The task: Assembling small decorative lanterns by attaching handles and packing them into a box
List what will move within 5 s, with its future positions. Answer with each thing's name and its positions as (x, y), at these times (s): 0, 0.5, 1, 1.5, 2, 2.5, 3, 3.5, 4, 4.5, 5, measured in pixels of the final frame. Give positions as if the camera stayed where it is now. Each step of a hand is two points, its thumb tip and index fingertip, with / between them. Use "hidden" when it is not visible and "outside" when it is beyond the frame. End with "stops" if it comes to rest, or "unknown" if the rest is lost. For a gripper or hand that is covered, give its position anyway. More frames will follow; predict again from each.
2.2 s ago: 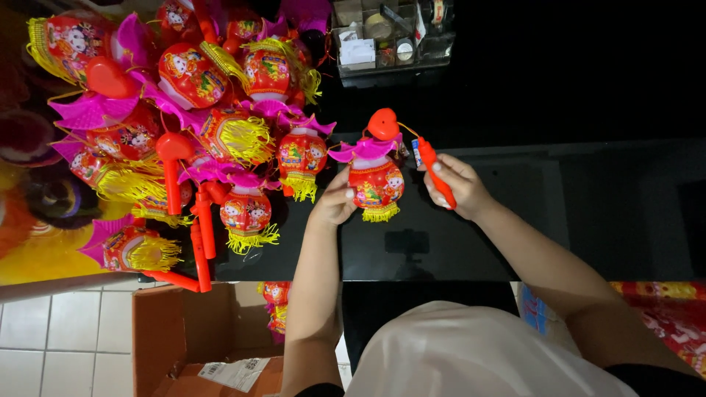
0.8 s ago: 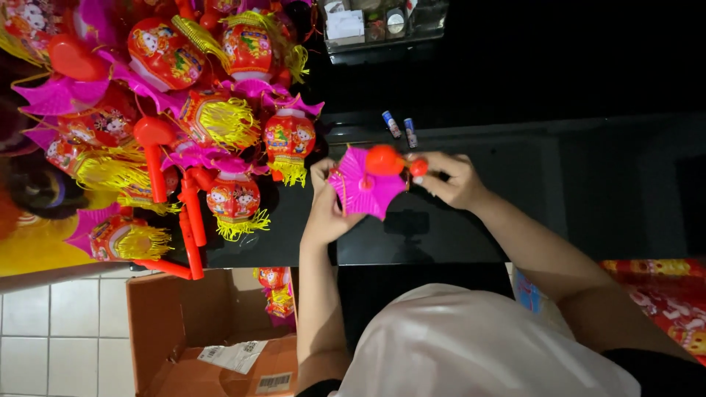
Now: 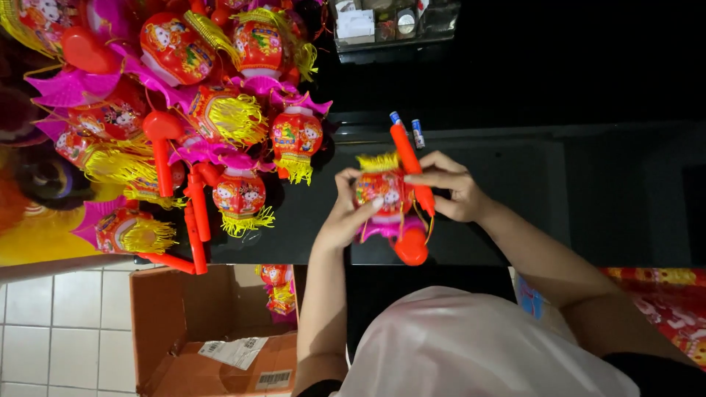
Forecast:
red lantern with pink top and yellow tassels: (382, 195) (381, 179) (395, 188) (380, 216) (400, 219) (373, 187) (356, 180) (324, 168) stops
red tube lantern handle: (411, 165) (405, 148) (432, 173) (422, 209) (434, 213) (452, 157) (443, 157) (428, 160) (422, 163) (422, 167) (421, 155)
left hand: (381, 205)/(365, 175) (381, 199)/(375, 156) (399, 216)/(384, 160) (393, 273)/(357, 191) (407, 235)/(366, 194) (372, 208)/(333, 159) (351, 188)/(322, 154) (431, 214)/(423, 200) (415, 150)/(426, 131) (417, 156)/(424, 138) (402, 150)/(406, 130)
right hand: (418, 196)/(405, 179) (418, 179)/(412, 156) (426, 183)/(425, 167) (411, 202)/(403, 198) (451, 211)/(415, 203) (457, 152)/(454, 125) (444, 146)/(435, 134) (431, 146)/(415, 159) (425, 153)/(418, 169) (422, 162)/(410, 166) (424, 161)/(417, 158)

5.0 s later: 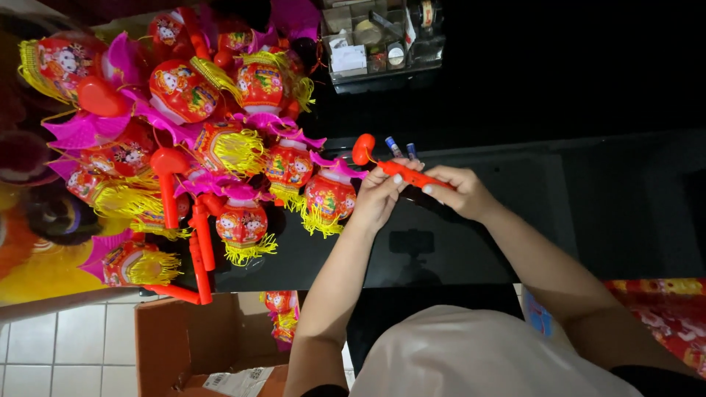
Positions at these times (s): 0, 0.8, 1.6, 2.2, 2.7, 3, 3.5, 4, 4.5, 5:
red tube lantern handle: (421, 180) (426, 175) (422, 175) (424, 172) (426, 172) (427, 172) (428, 169) (422, 165) (393, 179) (391, 178)
blue and white AA battery: (411, 151) (411, 151) (411, 151) (411, 151) (411, 151) (411, 151) (411, 151) (411, 151) (411, 151) (431, 156)
left hand: (402, 175)/(406, 156) (393, 169)/(399, 152) (392, 165)/(399, 150) (392, 165)/(399, 151) (395, 165)/(401, 151) (394, 165)/(400, 151) (392, 165)/(399, 152) (405, 171)/(401, 161) (386, 170)/(387, 164) (386, 163)/(394, 163)
right hand: (425, 186)/(418, 183) (429, 186)/(435, 170) (427, 181)/(428, 170) (429, 177)/(431, 169) (431, 179)/(436, 169) (437, 170)/(438, 188) (432, 178)/(439, 165) (428, 176)/(424, 162) (426, 162)/(438, 132) (405, 169)/(402, 144)

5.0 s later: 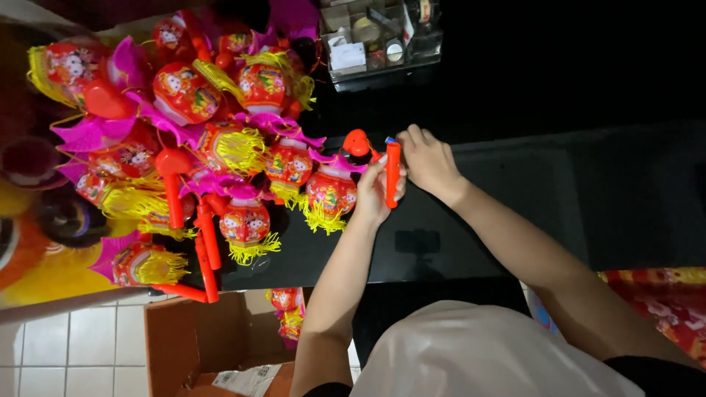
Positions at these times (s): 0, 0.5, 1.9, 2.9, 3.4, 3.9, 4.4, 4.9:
red tube lantern handle: (393, 174) (402, 174) (405, 178) (429, 135) (418, 152) stops
blue and white AA battery: (390, 140) (427, 136) hidden hidden hidden hidden hidden hidden
blue and white AA battery: (428, 149) (444, 153) (419, 144) (412, 109) (392, 136) hidden hidden hidden
left hand: (387, 159)/(395, 159) (403, 162)/(397, 164) (412, 170)/(398, 168) (398, 124)/(408, 125) (378, 128)/(388, 119) (400, 133)/(399, 123) (404, 137)/(402, 124) (406, 141)/(404, 128)
right hand: (407, 165)/(403, 141) (427, 139)/(422, 132) (415, 145)/(411, 132) (432, 148)/(433, 124) (417, 159)/(415, 141) (420, 157)/(418, 142) (420, 160)/(426, 148) (425, 159)/(424, 153)

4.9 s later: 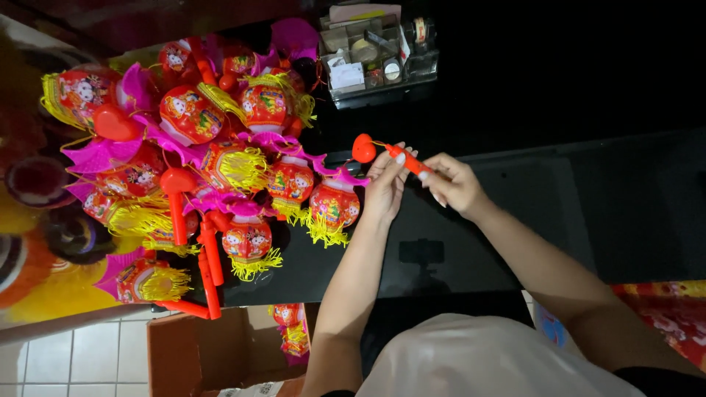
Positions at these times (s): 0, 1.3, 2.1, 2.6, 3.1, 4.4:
red lantern with pink top and yellow tassels: (334, 204) (334, 204) (334, 204) (334, 204) (334, 204) (387, 198)
red tube lantern handle: (417, 167) (428, 186) (422, 186) (431, 188) (432, 188) (443, 187)
left hand: (404, 158)/(402, 144) (409, 169)/(412, 153) (409, 161)/(407, 152) (415, 165)/(415, 151) (415, 168)/(416, 152) (391, 193)/(376, 177)
right hand: (424, 174)/(422, 169) (426, 163)/(445, 202) (420, 171)/(412, 184) (425, 172)/(422, 186) (426, 173)/(424, 186) (447, 174)/(434, 171)

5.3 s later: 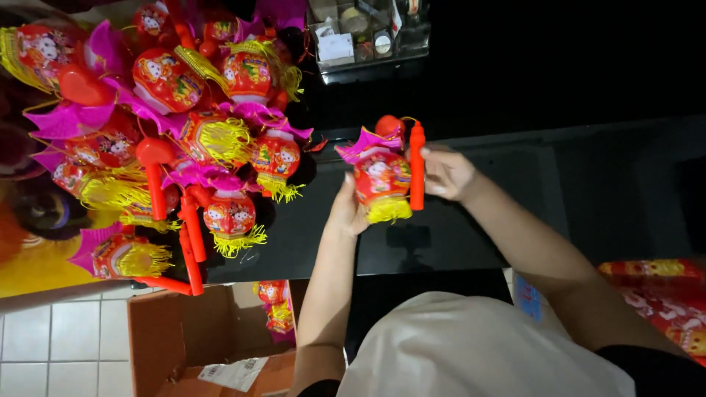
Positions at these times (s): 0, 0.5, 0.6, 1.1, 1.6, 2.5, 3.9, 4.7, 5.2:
red lantern with pink top and yellow tassels: (382, 176) (384, 192) (387, 196) (358, 192) (317, 179) stops
red tube lantern handle: (417, 171) (416, 174) (418, 174) (435, 175) (439, 171) (434, 173) (408, 146) (417, 146) (419, 146)
left hand: (348, 166)/(385, 164) (388, 212)/(393, 205) (386, 215)/(394, 211) (373, 187)/(347, 183) (440, 179)/(419, 175) (420, 161)/(425, 137) (385, 142)/(387, 124) stops
right hand: (423, 152)/(409, 159) (436, 201)/(416, 192) (433, 200)/(416, 194) (424, 152)/(417, 163) (430, 153)/(419, 163) (421, 160)/(411, 167) (430, 149)/(438, 174) (429, 154)/(434, 151) (429, 155)/(431, 145)

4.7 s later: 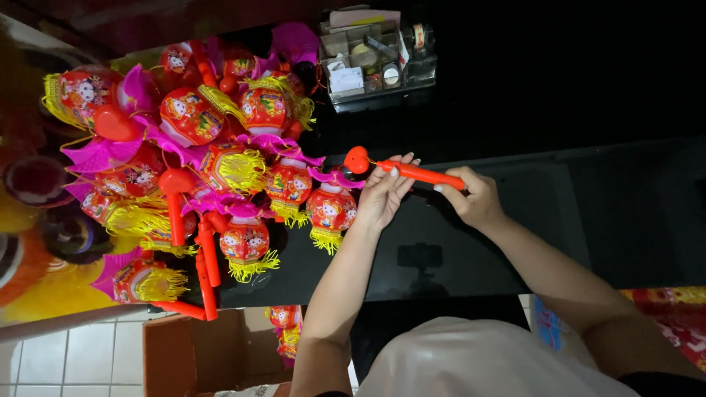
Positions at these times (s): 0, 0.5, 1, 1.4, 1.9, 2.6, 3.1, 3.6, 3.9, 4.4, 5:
red tube lantern handle: (428, 176) (430, 176) (430, 176) (429, 178) (420, 185) (393, 184) (433, 156) (407, 183) (405, 190) (416, 168) (413, 168)
blue and white AA battery: hidden hidden hidden hidden hidden hidden (388, 184) (392, 179) (386, 178) (410, 154) (411, 146)
blue and white AA battery: hidden hidden hidden hidden (390, 168) (388, 180) (396, 187) hidden hidden hidden hidden
left hand: (398, 169)/(401, 155) (399, 170)/(401, 156) (398, 170)/(402, 157) (395, 171)/(399, 157) (385, 160)/(394, 156) (382, 165)/(396, 163) (383, 161)/(395, 158) (384, 161)/(395, 159) (381, 160)/(391, 165) (370, 161)/(385, 167) (371, 162)/(387, 169)
right hand: (440, 184)/(444, 180) (440, 185)/(442, 175) (440, 184)/(443, 181) (441, 182)/(443, 195) (430, 195)/(428, 189) (393, 180)/(397, 181) (418, 160)/(418, 149) (399, 191)/(400, 173) (392, 190)/(387, 179) (413, 168)/(417, 165) (408, 172)/(408, 155)

